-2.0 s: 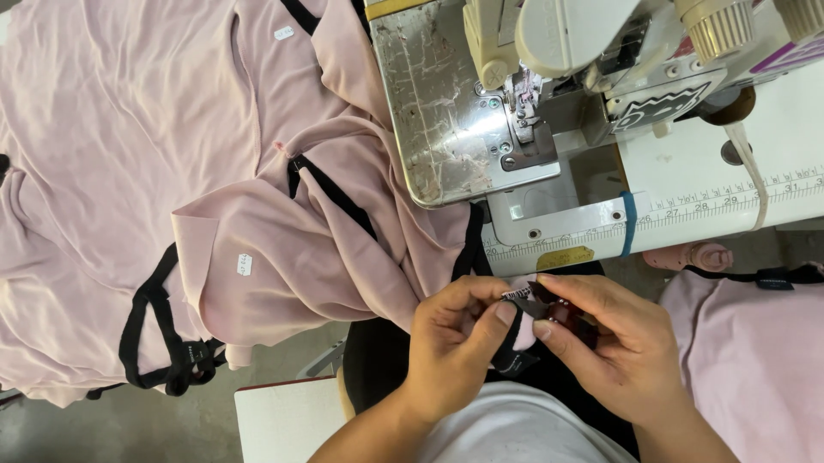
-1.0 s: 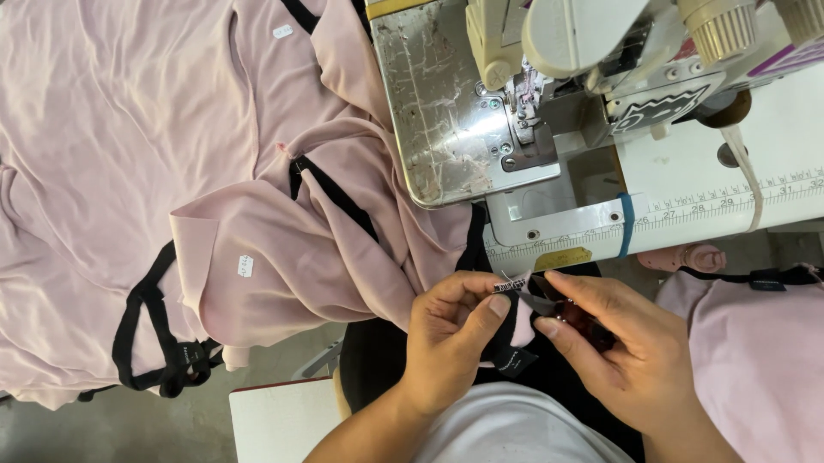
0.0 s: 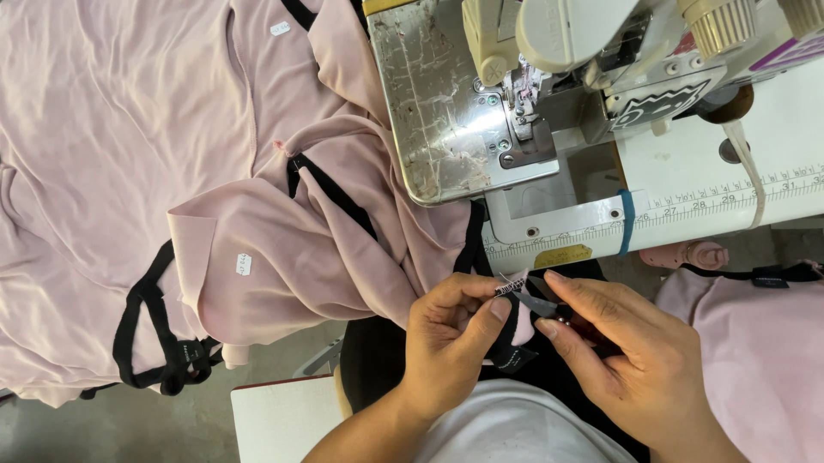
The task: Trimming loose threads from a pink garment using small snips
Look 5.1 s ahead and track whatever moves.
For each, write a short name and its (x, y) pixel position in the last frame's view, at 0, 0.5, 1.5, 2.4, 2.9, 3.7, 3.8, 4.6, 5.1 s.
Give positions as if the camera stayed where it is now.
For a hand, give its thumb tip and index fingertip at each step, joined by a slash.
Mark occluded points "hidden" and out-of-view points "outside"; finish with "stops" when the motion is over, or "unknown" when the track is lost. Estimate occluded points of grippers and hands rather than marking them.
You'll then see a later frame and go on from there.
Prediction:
small thread snips: (566, 313) (566, 315) (562, 317) (582, 311) (594, 301) (590, 315) (592, 305) (606, 328) (586, 346)
left hand: (503, 301)/(505, 291) (502, 302)/(504, 294) (501, 302)/(501, 299) (506, 300)/(508, 310) (532, 305)/(536, 316) (520, 328)/(520, 345) (522, 311)/(526, 328) (524, 332)/(528, 337) (519, 337)/(521, 338)
right hand: (545, 321)/(551, 276) (546, 325)/(551, 278) (544, 326)/(548, 278) (533, 309)/(530, 302) (549, 301)/(547, 316) (550, 325)/(548, 336) (550, 306)/(553, 322) (560, 334)/(563, 291) (576, 369)/(574, 296)

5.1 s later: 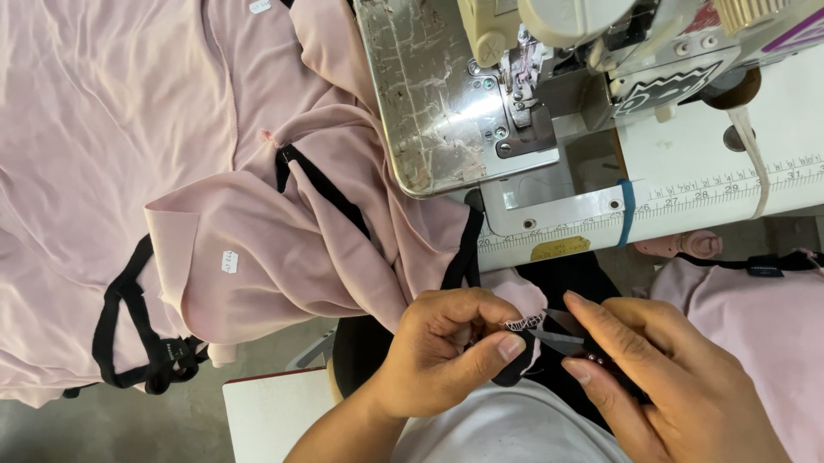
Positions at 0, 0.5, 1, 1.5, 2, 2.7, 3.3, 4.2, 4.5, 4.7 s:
small thread snips: (586, 345) (583, 346) (580, 341) (569, 327) (569, 314) (579, 328) (614, 331) (663, 222) (607, 231) (585, 287)
left hand: (517, 338)/(518, 338) (516, 341)/(515, 341) (518, 337)/(513, 336) (505, 323)/(508, 326) (506, 315)/(511, 322) (510, 325)/(508, 329) (520, 323)/(511, 332) (511, 304)/(504, 320) (496, 283)/(494, 288) (498, 285)/(496, 287)
right hand: (575, 368)/(573, 294) (579, 370)/(569, 295) (583, 365)/(569, 292) (549, 342)/(554, 283) (545, 332)/(547, 274) (561, 342)/(565, 283) (544, 328)/(539, 290) (600, 236)/(596, 249) (555, 248)/(540, 216) (532, 292)/(538, 311)

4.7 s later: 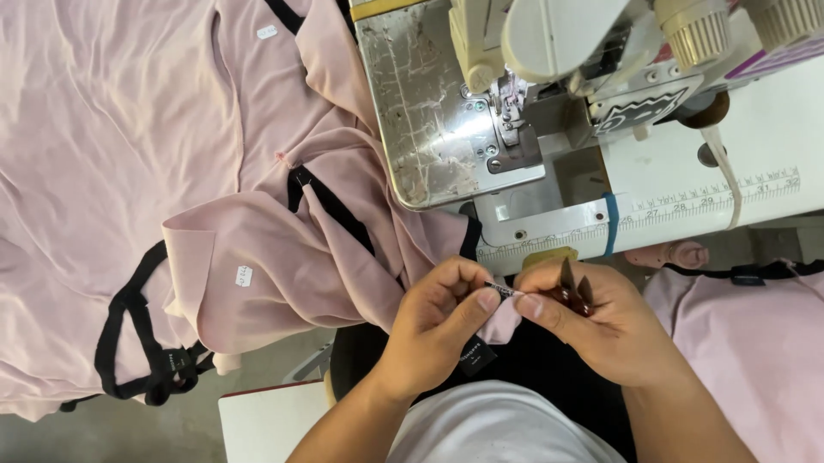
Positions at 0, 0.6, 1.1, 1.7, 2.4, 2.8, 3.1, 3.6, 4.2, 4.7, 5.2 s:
small thread snips: (572, 293) (583, 298) (567, 330) (566, 330) (562, 328) (560, 327) (558, 325) (543, 316) (552, 316) stops
left hand: (492, 293)/(490, 295) (498, 304)/(515, 313) (497, 304)/(511, 314) (497, 307)/(513, 306) (490, 307)/(503, 295) (493, 308)/(507, 305) (491, 310)/(507, 306) (483, 293)/(495, 307) (486, 301)/(501, 308) stops
right hand: (523, 298)/(529, 316) (534, 295)/(539, 317) (551, 347)/(563, 282) (548, 343)/(561, 284) (543, 336)/(561, 286) (543, 335)/(556, 286) (539, 334)/(553, 286) (526, 333)/(532, 285) (534, 329)/(546, 279) stops

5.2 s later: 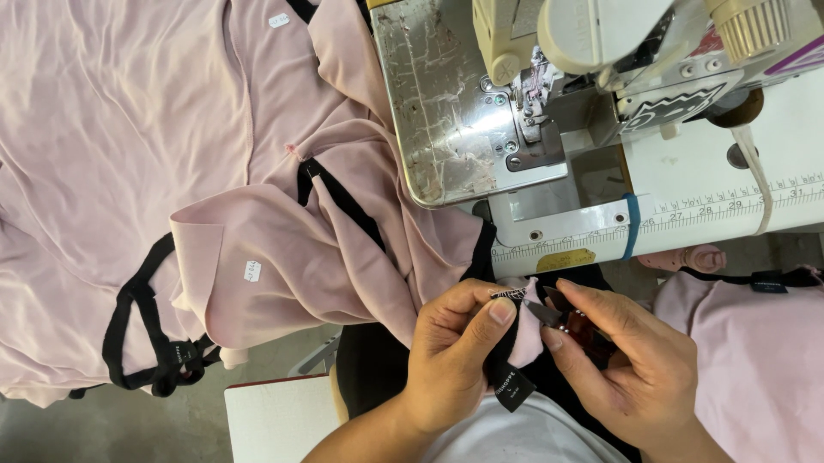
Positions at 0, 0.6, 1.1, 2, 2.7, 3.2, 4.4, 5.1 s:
small thread snips: (572, 322) (567, 319) (569, 321) (572, 324) (572, 325) (568, 321) (591, 337) (585, 333)
left hand: (504, 304)/(516, 309) (503, 300)/(518, 315) (501, 301)/(512, 313) (506, 305)/(518, 310) (507, 307)/(519, 310) (503, 300)/(515, 316) (514, 323)/(525, 303) (520, 322)/(529, 308)
right hand: (549, 331)/(565, 285) (547, 331)/(561, 283) (549, 332)/(563, 285) (554, 331)/(569, 285) (554, 333)/(571, 287) (548, 334)/(563, 285) (563, 343)/(578, 288) (561, 333)/(577, 286)

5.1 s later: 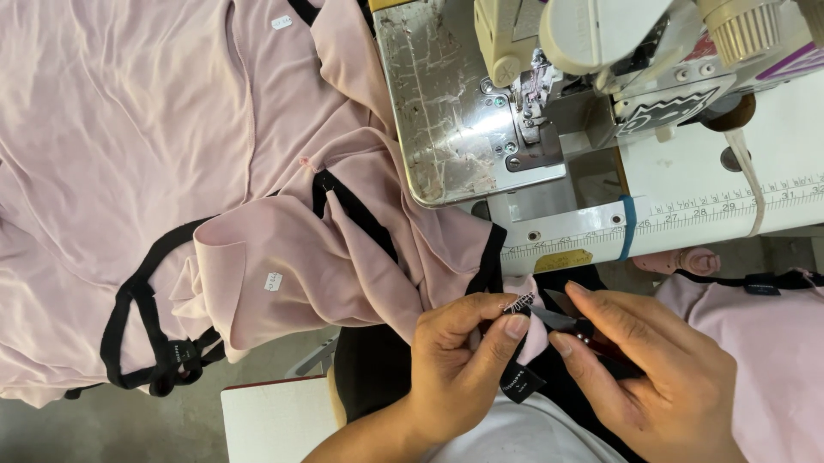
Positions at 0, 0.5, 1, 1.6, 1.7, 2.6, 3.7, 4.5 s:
small thread snips: (583, 331) (575, 315) (621, 326) (627, 214) (623, 215) (551, 308) (563, 291) (562, 309)
left hand: (519, 320)/(528, 306) (509, 304)/(519, 308) (530, 318)/(534, 303) (495, 294)/(506, 287) (480, 287)/(496, 292) (482, 289)/(495, 279) stops
right hand: (559, 331)/(575, 285) (549, 325)/(568, 279) (548, 320)/(559, 311) (597, 201)/(614, 217) (593, 196)/(618, 224) (538, 317)/(548, 268) (546, 307)/(554, 254) (536, 317)/(548, 267)

